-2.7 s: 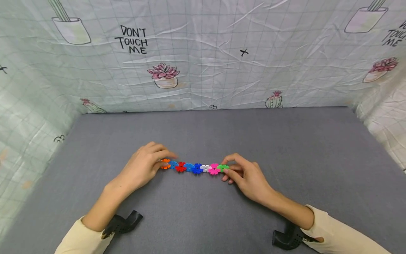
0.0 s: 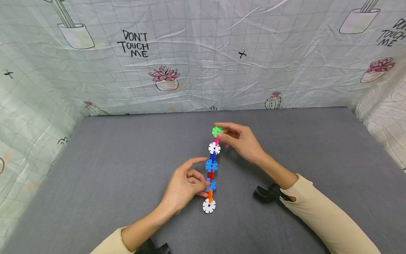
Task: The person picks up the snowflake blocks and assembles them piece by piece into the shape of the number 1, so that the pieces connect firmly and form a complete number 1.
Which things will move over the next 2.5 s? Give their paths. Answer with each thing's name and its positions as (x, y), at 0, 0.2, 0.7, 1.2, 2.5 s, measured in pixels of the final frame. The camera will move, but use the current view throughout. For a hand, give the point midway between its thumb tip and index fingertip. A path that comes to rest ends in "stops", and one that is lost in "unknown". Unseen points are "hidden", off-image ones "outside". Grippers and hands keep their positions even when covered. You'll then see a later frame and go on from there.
chain of colorful snowflake blocks: (211, 166) (212, 168) (217, 171) stops
left hand: (207, 173) (209, 173) (217, 177) (218, 176) (221, 175)
right hand: (215, 131) (214, 134) (213, 138) (213, 141) (214, 142)

